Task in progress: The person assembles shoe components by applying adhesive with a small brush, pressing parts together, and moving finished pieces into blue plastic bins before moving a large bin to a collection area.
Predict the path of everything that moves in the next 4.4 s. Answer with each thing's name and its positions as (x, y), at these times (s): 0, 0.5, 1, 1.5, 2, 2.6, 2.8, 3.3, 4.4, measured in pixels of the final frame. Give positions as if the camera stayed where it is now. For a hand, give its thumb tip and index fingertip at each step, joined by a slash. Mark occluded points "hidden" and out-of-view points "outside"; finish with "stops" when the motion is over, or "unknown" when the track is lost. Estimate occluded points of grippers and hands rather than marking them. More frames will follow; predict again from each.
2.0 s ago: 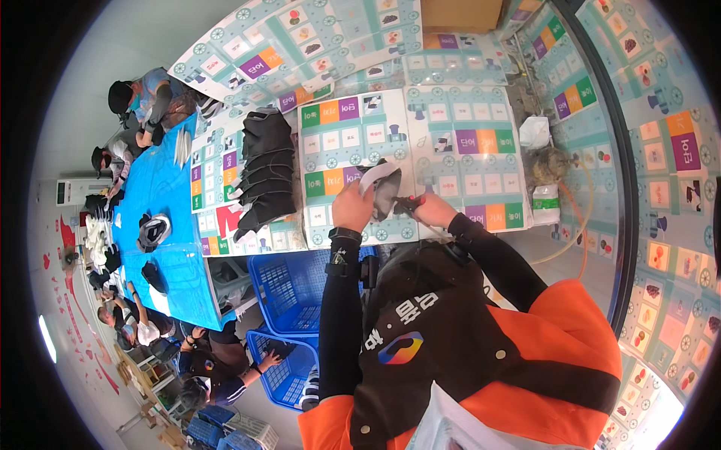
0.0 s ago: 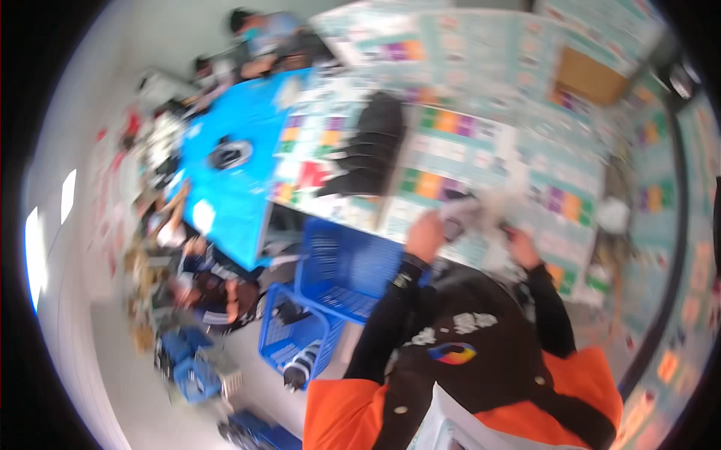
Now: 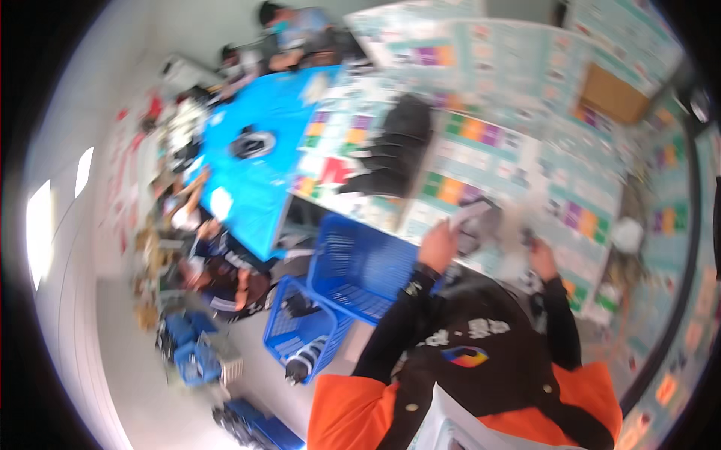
adhesive spray gun with hose: (530, 240) (549, 236) stops
black and grey shoe upper: (478, 225) (237, 145) stops
black and grey shoe upper: (375, 184) (375, 184) (369, 187) (451, 223) (447, 247) (454, 257) (459, 259) (458, 255) (459, 239)
left hand: (456, 227)/(447, 227) (352, 216)/(343, 206) (374, 195)/(372, 185) (437, 234)/(433, 219) (435, 236)/(433, 228) (437, 234)/(436, 227) (443, 232)/(441, 222) (440, 229)/(438, 222) (446, 215)/(447, 218)
right hand: (526, 245)/(525, 243) (548, 239)/(547, 231) (550, 255)/(550, 248) (466, 220)/(466, 208) (450, 229)/(452, 222) (401, 278)/(387, 275) (387, 290)/(327, 217) (393, 174)/(344, 231) (468, 210)/(472, 211)

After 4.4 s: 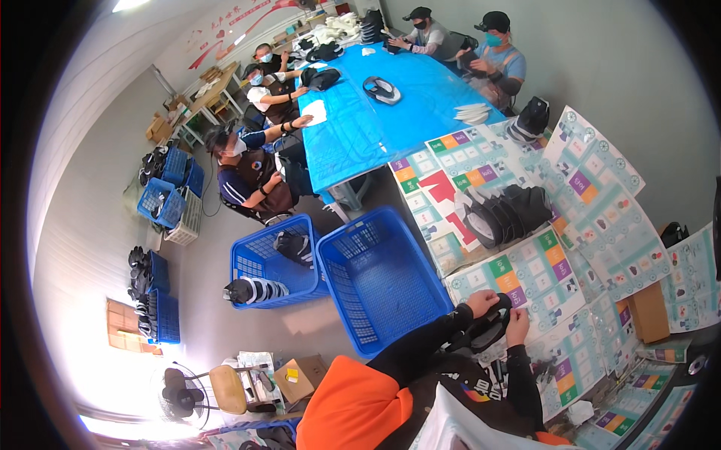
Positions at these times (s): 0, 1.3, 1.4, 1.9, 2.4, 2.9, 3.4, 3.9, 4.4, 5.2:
adhesive spray gun with hose: (543, 370) (548, 367) (546, 369) (531, 349) (527, 350) (523, 330) (527, 339) (523, 338) (523, 340) (530, 338)
black and grey shoe upper: (488, 323) (528, 318) (531, 320) (532, 322) (531, 316) (522, 307) (525, 320) stops
left hand: (497, 299)/(494, 301) (525, 313)/(524, 300) (530, 320)/(530, 305) (536, 314)/(527, 307) (540, 330)/(536, 321) (517, 320)/(523, 311) (526, 312)/(517, 305) (523, 313)/(517, 304) (526, 314)/(518, 306) (533, 313)/(524, 307)
right hand: (513, 309)/(514, 312) (526, 374)/(540, 372) (529, 376)/(543, 375) (516, 356)/(516, 353) (521, 357)/(521, 348) (516, 342)/(516, 338) (517, 346)/(516, 345) (517, 345)/(515, 342) (517, 347)/(515, 346) (524, 348)/(524, 346)

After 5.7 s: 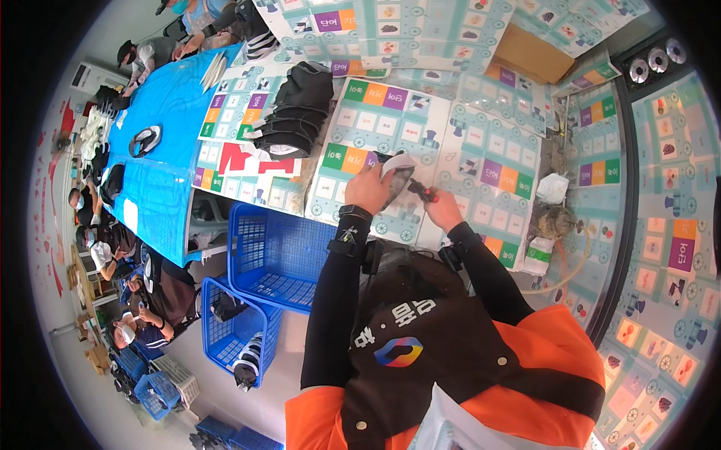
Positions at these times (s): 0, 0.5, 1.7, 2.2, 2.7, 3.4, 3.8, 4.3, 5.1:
adhesive spray gun with hose: (421, 191) (415, 203) (467, 180) stops
black and grey shoe upper: (395, 177) (377, 173) hidden hidden (140, 100) stops
black and grey shoe upper: hidden hidden (285, 145) (285, 145) (285, 145) (285, 145) (287, 144) (289, 176) (344, 217)
small stack of black shoe uppers: (292, 126) (292, 126) (292, 126) (292, 126) (292, 126) (292, 126) (292, 126) (298, 152) (307, 162)
left hand: (392, 171)/(379, 173) (388, 179)/(383, 174) (314, 163)/(300, 148) (308, 194)/(303, 189) (294, 243)/(291, 241) (310, 214)/(309, 212) (284, 155)/(279, 145) (279, 171)/(277, 161) (320, 230)/(311, 213)
right hand: (427, 201)/(426, 197) (416, 211)/(405, 205) (421, 169)/(415, 163) (355, 167)/(347, 164) (340, 175)/(332, 173) (362, 191)/(367, 194) (404, 207)/(407, 192) (404, 208)/(406, 201) (354, 202)/(349, 191)

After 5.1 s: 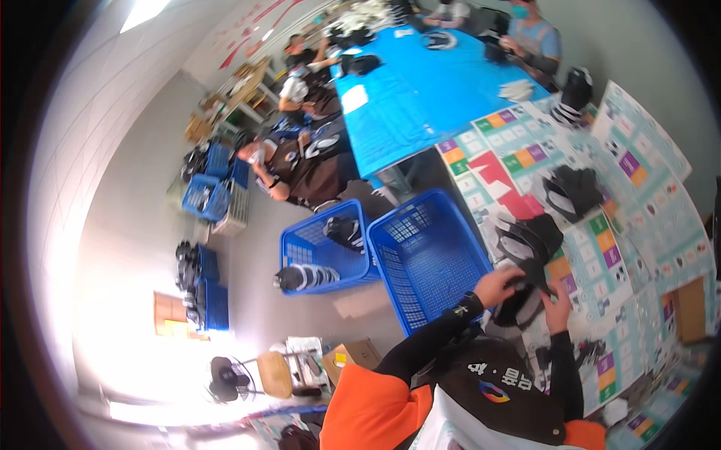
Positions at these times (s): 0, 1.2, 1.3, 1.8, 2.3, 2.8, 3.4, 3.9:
adhesive spray gun with hose: (589, 351) hidden hidden (591, 347) (597, 344) (575, 340) (586, 339) (583, 335)
black and grey shoe upper: (523, 295) (571, 307) (581, 302) (582, 306) (581, 307) (588, 316) stops
left hand: (512, 288)/(519, 273) (579, 287)/(574, 261) (570, 291)/(569, 260) (586, 304)/(582, 298) (574, 296)/(570, 286) (582, 314)/(582, 304) (588, 310)/(588, 297) (581, 308)/(582, 295)
right hand: (541, 295)/(547, 285) (603, 307)/(608, 295) (608, 315)/(613, 308) (576, 363)/(592, 357) (582, 345)/(587, 347) (564, 348)/(562, 347) (571, 345)/(568, 345) (572, 339)/(567, 341)

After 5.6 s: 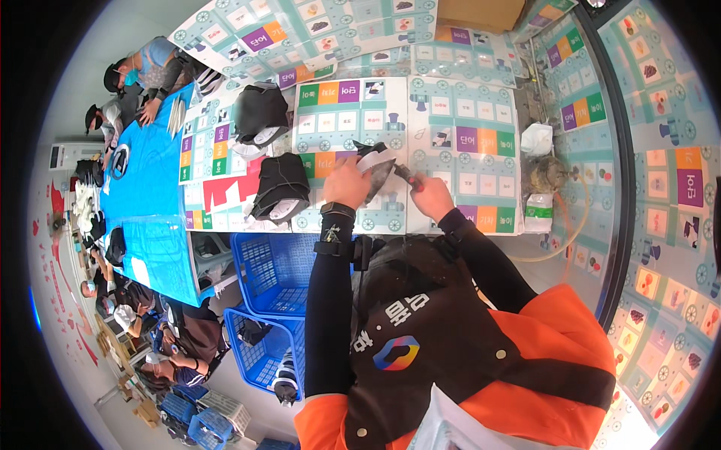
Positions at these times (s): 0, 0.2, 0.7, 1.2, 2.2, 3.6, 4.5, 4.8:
adhesive spray gun with hose: (409, 177) (408, 177) (426, 184) (422, 184) (415, 196) stops
black and grey shoe upper: (376, 169) (378, 169) (364, 175) (110, 204) (119, 178) stops
black and grey shoe upper: (281, 202) (281, 202) (281, 202) (281, 202) (274, 220) (293, 354) (291, 276) (291, 277)
left hand: (372, 167)/(359, 158) (369, 170)/(360, 160) (346, 192)/(343, 194) (226, 213)/(210, 212) (249, 212)/(242, 197) (259, 352)/(204, 327) (263, 283)/(248, 276) (261, 288)/(255, 281)
right hand: (416, 189)/(416, 186) (417, 189)/(418, 188) (428, 192)/(424, 180) (431, 170)/(427, 160) (248, 191)/(221, 186) (235, 316)/(206, 338) (277, 250)/(270, 243) (283, 256)/(274, 250)

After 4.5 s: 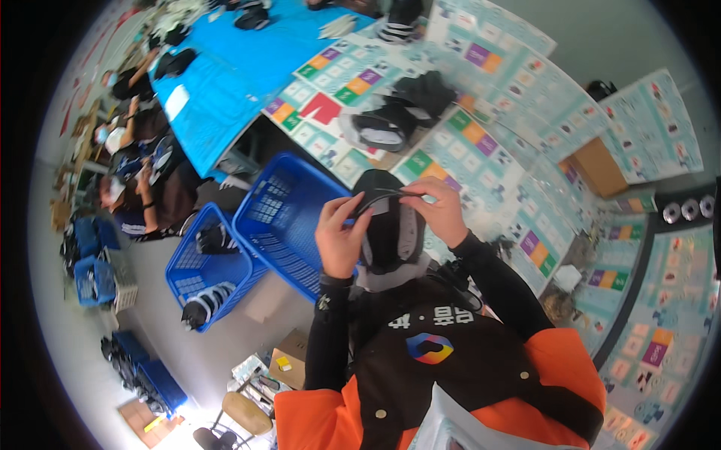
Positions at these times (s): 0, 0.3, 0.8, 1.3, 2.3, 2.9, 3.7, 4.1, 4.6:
adhesive spray gun with hose: (501, 246) (501, 246) (501, 246) (501, 246) (501, 246) (501, 246) (500, 250) (495, 250) (499, 232)
black and grey shoe upper: (389, 228) (388, 230) (393, 220) (394, 221) (408, 198) (417, 193) (447, 199) (452, 198) (452, 192)
left hand: (368, 212)/(361, 195) (364, 215)/(364, 204) (368, 206)/(367, 206) (370, 200)/(371, 205) (370, 197)/(345, 170) (381, 179)/(374, 183) (459, 199)/(458, 195) (473, 212)/(472, 201) (482, 201)/(474, 194)
right hand: (407, 200)/(408, 190) (409, 208)/(408, 198) (421, 195)/(420, 191) (421, 190)/(422, 193) (454, 172)/(451, 157) (579, 211)/(557, 186) (494, 259)/(503, 255) (488, 262)/(500, 252) (495, 248)/(492, 234)

